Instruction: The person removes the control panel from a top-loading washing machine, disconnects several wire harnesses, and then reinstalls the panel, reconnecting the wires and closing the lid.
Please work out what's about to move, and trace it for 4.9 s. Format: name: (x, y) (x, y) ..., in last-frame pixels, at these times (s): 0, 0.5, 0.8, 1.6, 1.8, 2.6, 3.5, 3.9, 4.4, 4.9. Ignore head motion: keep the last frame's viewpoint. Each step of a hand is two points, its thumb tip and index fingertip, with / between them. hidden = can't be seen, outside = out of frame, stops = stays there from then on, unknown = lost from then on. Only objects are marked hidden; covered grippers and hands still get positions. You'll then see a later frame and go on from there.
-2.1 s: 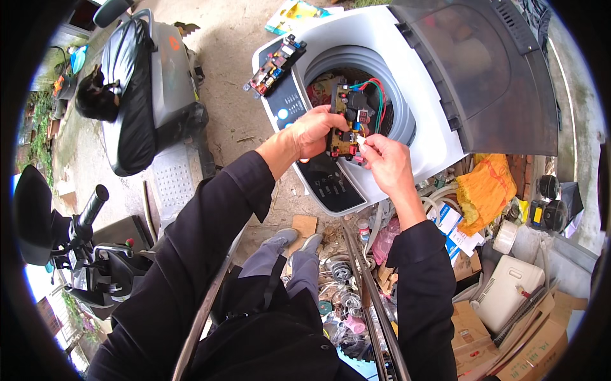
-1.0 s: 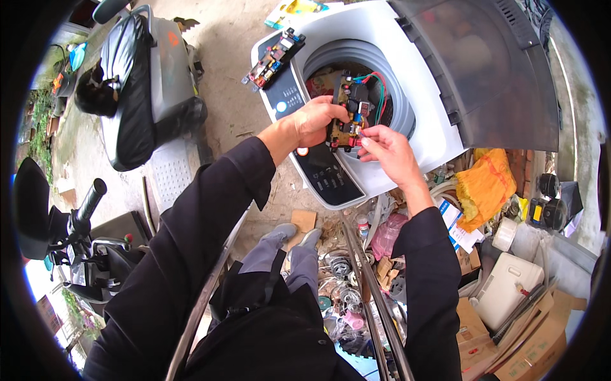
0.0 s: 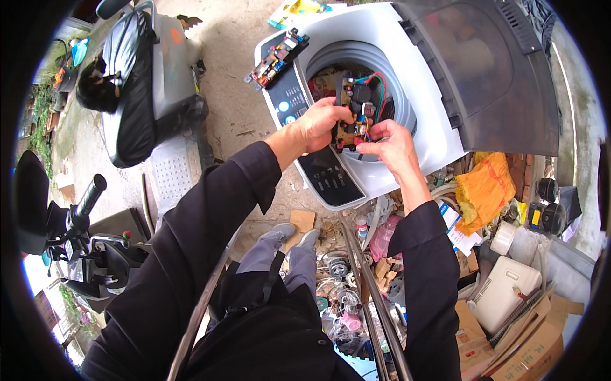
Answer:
yellow circuit board with colored wires: (353, 116) (354, 119) (352, 116) (323, 117) (327, 121) (334, 123) (336, 131) (342, 130) (335, 127) (341, 131)
metal crutch: (373, 297) (373, 297) (373, 297) (373, 297) (376, 288) (370, 280) (352, 298) stops
left hand: (351, 121)/(367, 109) (353, 126)/(370, 114) (352, 122)/(368, 110) (328, 106)/(322, 112) (330, 109)/(325, 116) (333, 114)/(331, 124) (335, 126)/(325, 141) (338, 129)/(323, 147) (338, 130)/(317, 152) (340, 132)/(318, 154)
right hand: (359, 147)/(367, 132) (355, 152)/(355, 129) (354, 148)/(356, 130) (382, 259)/(383, 256) (356, 273)/(356, 275) (361, 253)/(363, 260) (383, 217)/(384, 218) (362, 121)/(360, 120) (352, 135)/(355, 132) (355, 124)/(356, 124)

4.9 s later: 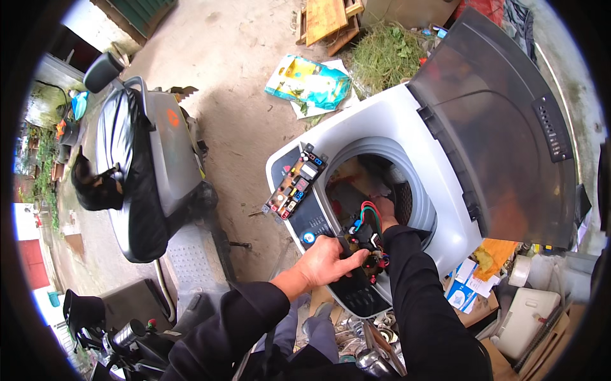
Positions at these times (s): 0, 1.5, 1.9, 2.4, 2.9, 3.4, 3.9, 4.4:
yellow circuit board with colored wires: (366, 248) (364, 249) (371, 251) (381, 243) (381, 244) (379, 241) stops
gray plastic cover with black cable: hidden (451, 249) (425, 254) (418, 252) (428, 244) stops
left hand: (366, 253)/(345, 270) (359, 243)/(364, 238) (368, 250)/(385, 234) (385, 235)/(400, 226) (385, 241)/(398, 233) (379, 227)/(395, 224) stops
right hand: (368, 203)/(369, 202) (448, 266)/(453, 255) (438, 268)/(439, 253) (437, 255)/(427, 224) (402, 194)/(401, 179) (418, 193)/(412, 186) (386, 278)/(387, 269) (375, 277)/(377, 271)

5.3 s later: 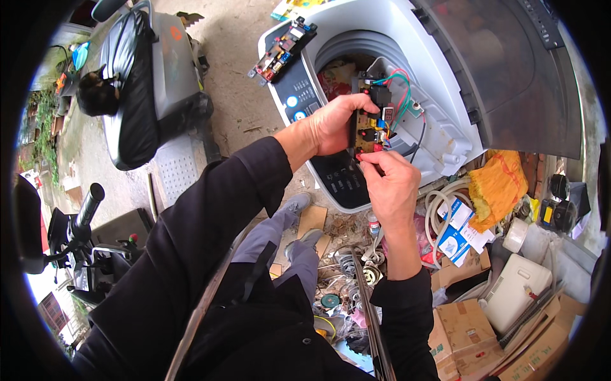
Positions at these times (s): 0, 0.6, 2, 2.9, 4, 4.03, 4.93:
yellow circuit board with colored wires: (370, 119) (370, 119) (360, 121) (330, 136) (329, 151) (331, 150) (336, 158)
gray plastic cover with black cable: (424, 119) (424, 119) (412, 130) (415, 180) (391, 208) (393, 208) (351, 221)
left hand: (376, 108)/(391, 110) (376, 111)/(392, 112) (365, 105)/(385, 109) (349, 160)/(346, 140) (341, 172)/(341, 174) (341, 171)/(341, 173) (351, 179)/(350, 179)
right hand: (368, 163)/(368, 156) (364, 159)/(368, 155) (439, 141)/(444, 137) (395, 216)/(426, 195) (394, 215)/(405, 200) (394, 214)/(403, 199) (356, 184)/(368, 134)

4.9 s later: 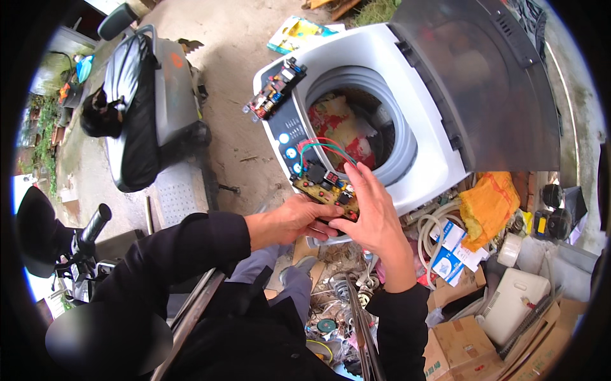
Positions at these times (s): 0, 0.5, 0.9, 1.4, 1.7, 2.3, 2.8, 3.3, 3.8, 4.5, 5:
narrow dark circuit board: (275, 90) (275, 90) (283, 86) (243, 99) (198, 144) (206, 219) (126, 183) (118, 173) (116, 169) stops
metal crutch: (196, 305) (196, 305) (196, 305) (196, 305) (196, 305) (196, 305) (196, 305) (196, 305) (196, 305) (190, 285) (214, 197)
left hand: (340, 210)/(340, 210) (237, 118)/(233, 115) (282, 112)/(266, 91) (251, 119)/(241, 119) (211, 140)/(217, 150) (219, 217)/(226, 226) (145, 187)/(148, 192) (135, 177)/(128, 178) (132, 182)/(128, 174) (235, 229)/(241, 263) (255, 202)/(248, 232)
right hand: (345, 214)/(354, 169) (331, 216)/(341, 167) (339, 212)/(356, 164) (343, 193)/(358, 163) (295, 203)/(292, 187) (267, 252)/(264, 244) (238, 239)/(236, 234) (246, 237)/(248, 236) (248, 241)/(249, 237) (338, 169)/(328, 159) (369, 138)/(373, 128)

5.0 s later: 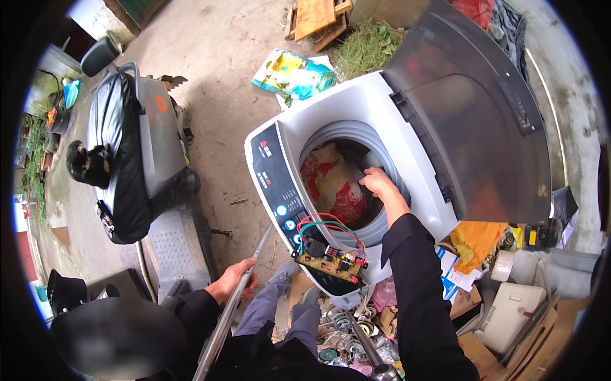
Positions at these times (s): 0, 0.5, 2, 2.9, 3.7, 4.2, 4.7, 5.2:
red and yellow floral cloth bundle: (332, 186) (332, 186) (336, 186) (335, 196) (344, 198) (365, 182) (465, 251) (453, 340)
small clear plastic bag: hidden hidden (275, 271) (265, 267) (267, 272) (278, 283) (276, 279) (275, 296)
metal crutch: (232, 305) (239, 290) (227, 313) (222, 308) (223, 310) (231, 317) (232, 334) hidden
left hand: (252, 260)/(250, 290) (261, 260)/(252, 287) (263, 286)/(256, 285) (258, 288)/(251, 288) (255, 292)/(250, 290) (261, 296)/(251, 294) (254, 293)/(250, 294) (257, 301)/(251, 300)
right hand: (359, 182)/(362, 170) (356, 189)/(350, 180) (337, 167)/(340, 153) (323, 171)/(325, 159) (358, 198)/(362, 189) (396, 186)/(401, 183) (473, 312)/(490, 267) (434, 368)/(458, 340)

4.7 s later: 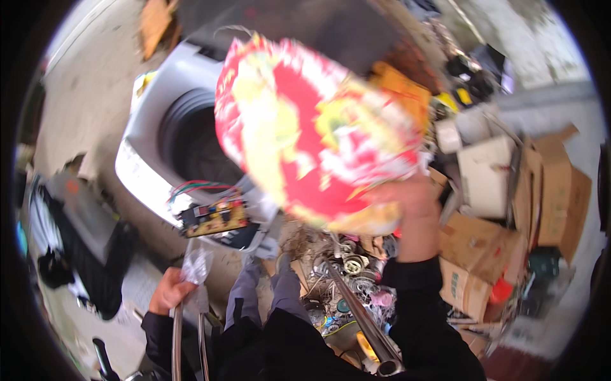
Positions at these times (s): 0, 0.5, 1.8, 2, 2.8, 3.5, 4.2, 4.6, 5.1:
red and yellow floral cloth bundle: (315, 133) (398, 236) (510, 277) stops
small clear plastic bag: (197, 264) (215, 278) (372, 272) (416, 270) (531, 207) (526, 216) stops
metal crutch: (181, 329) hidden hidden hidden hidden (235, 299) (196, 314) (189, 293) (206, 317)
metal crutch: (361, 314) (361, 314) (361, 314) (361, 314) (361, 314) (361, 314) (367, 318) (352, 336) (329, 353)
left hand: (194, 286)/(194, 289) (209, 293)/(206, 295) (360, 280)/(363, 269) (388, 279)/(392, 254) (338, 299)/(339, 287) (234, 297)/(231, 294) (219, 271)/(211, 278) (215, 270)/(208, 271) (239, 286)/(241, 267)
right hand: (383, 194)/(374, 134) (406, 277)/(416, 233) (391, 285)/(392, 260) (429, 257)/(427, 245) (523, 213)/(531, 217) (425, 230)/(423, 223) (359, 303)/(360, 309) (345, 308)/(344, 311) (320, 334)/(322, 338)

